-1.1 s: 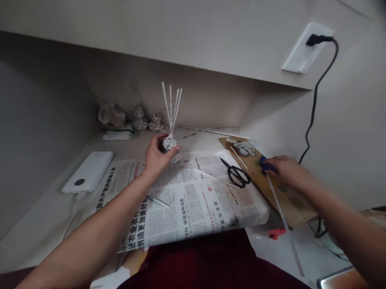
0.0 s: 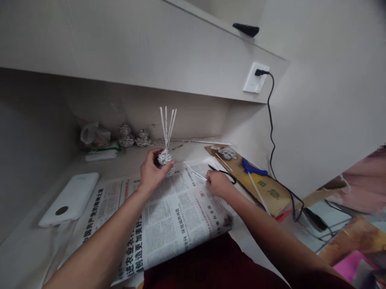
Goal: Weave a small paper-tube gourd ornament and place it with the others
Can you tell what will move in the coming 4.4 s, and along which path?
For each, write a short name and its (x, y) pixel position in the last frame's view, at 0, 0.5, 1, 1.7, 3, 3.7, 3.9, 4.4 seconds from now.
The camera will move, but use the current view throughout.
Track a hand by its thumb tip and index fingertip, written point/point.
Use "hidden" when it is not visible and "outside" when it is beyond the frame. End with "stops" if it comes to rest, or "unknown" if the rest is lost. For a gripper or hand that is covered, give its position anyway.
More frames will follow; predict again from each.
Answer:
woven paper-tube gourd: (165, 162) (164, 161) (171, 167) (182, 168) (180, 173) (182, 172) stops
loose rolled paper tube: (197, 173) (210, 159) (205, 160) (213, 161) stops
short white paper tube: (224, 162) (220, 155) (211, 162) hidden hidden hidden hidden hidden
left hand: (173, 161)/(162, 150) (171, 161)/(161, 150) (177, 165)/(169, 155) (172, 164)/(168, 158) (173, 161)/(175, 161) (176, 163)/(180, 160) (177, 164)/(181, 159) (181, 168)/(185, 160)
right hand: (209, 181)/(208, 179) (219, 159)/(221, 158) (207, 156)/(207, 156) (178, 167)/(179, 156) (175, 177)/(172, 166) (175, 177)/(175, 169) (176, 173)/(180, 157) (181, 160)/(181, 159)

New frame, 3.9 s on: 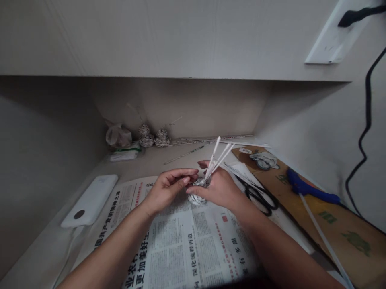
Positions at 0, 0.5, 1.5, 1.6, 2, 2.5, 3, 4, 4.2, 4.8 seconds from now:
left hand: (191, 179)/(196, 172) (195, 185)/(202, 173) (195, 183)/(202, 175) (195, 183)/(202, 174) (196, 185)/(203, 174) (195, 182)/(200, 172) (178, 166)/(173, 186) (191, 178)/(190, 177) (191, 176)/(188, 175) (193, 178)/(189, 173)
right hand: (189, 190)/(197, 167) (197, 174)/(196, 172) (200, 173)/(195, 173) (199, 173)/(194, 172) (200, 174)/(196, 173) (201, 169)/(199, 170) (188, 186)/(192, 193) (182, 192)/(184, 169) (192, 176)/(192, 171) (195, 172)/(196, 174)

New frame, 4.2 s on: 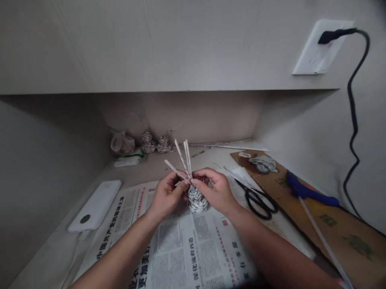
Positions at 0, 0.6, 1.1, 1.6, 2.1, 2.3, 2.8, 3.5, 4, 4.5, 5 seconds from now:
woven paper-tube gourd: (197, 197) (199, 197) (195, 199) (195, 199) (195, 200) (195, 200) (196, 200) (195, 201) (195, 203) (194, 203) (192, 205)
left hand: (191, 180)/(188, 179) (193, 182)/(190, 177) (196, 188)/(189, 184) (193, 183)/(186, 179) (192, 183)/(187, 179) (192, 184)/(188, 181) (194, 185)/(188, 184) (193, 185)/(187, 183) (195, 187)/(190, 186) (196, 188)/(190, 184) (192, 183)/(187, 182)
right hand: (192, 180)/(192, 175) (195, 176)/(196, 178) (193, 180)/(197, 181) (193, 179)/(198, 180) (194, 182)/(196, 181) (193, 183)/(195, 181) (193, 183)/(194, 174) (193, 181)/(196, 183) (194, 182)/(197, 183) (192, 185)/(195, 185) (192, 186)/(194, 185)

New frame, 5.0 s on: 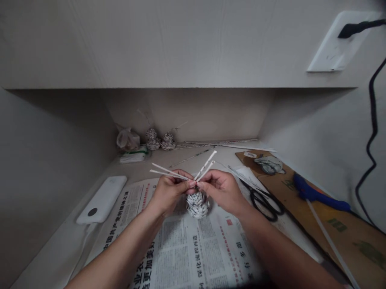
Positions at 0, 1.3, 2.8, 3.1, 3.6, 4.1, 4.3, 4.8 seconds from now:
woven paper-tube gourd: (197, 203) (202, 206) (193, 202) (191, 199) (187, 191) (189, 190) (193, 193) (192, 194)
left hand: (199, 182)/(193, 180) (201, 183)/(198, 182) (199, 183)/(192, 179) (198, 182)/(191, 178) (193, 175)/(189, 174) (191, 174)/(187, 175) (193, 177)/(189, 177) (193, 179)/(188, 179)
right hand: (198, 184)/(199, 184) (200, 177)/(204, 181) (197, 182)/(200, 183) (196, 180)/(199, 182) (191, 172)/(193, 175) (191, 176)/(194, 176) (191, 179)/(193, 173) (192, 179)/(194, 178)

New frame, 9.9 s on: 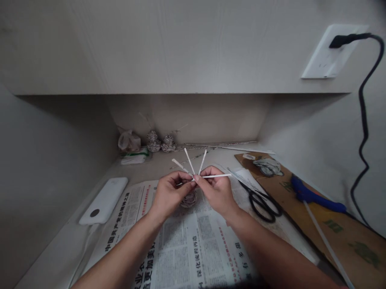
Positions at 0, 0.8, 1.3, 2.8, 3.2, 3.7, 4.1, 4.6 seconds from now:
left hand: (196, 183)/(192, 181) (194, 182)/(187, 182) (192, 181)/(189, 181) (195, 179)/(191, 172) (193, 180)/(193, 179) (190, 176)/(191, 175) stops
right hand: (195, 176)/(200, 179) (193, 177)/(196, 182) (193, 175)/(195, 179) (197, 177)/(195, 176) (194, 178)/(194, 169) (197, 178)/(192, 171) (199, 180)/(190, 173) (201, 181)/(189, 174)

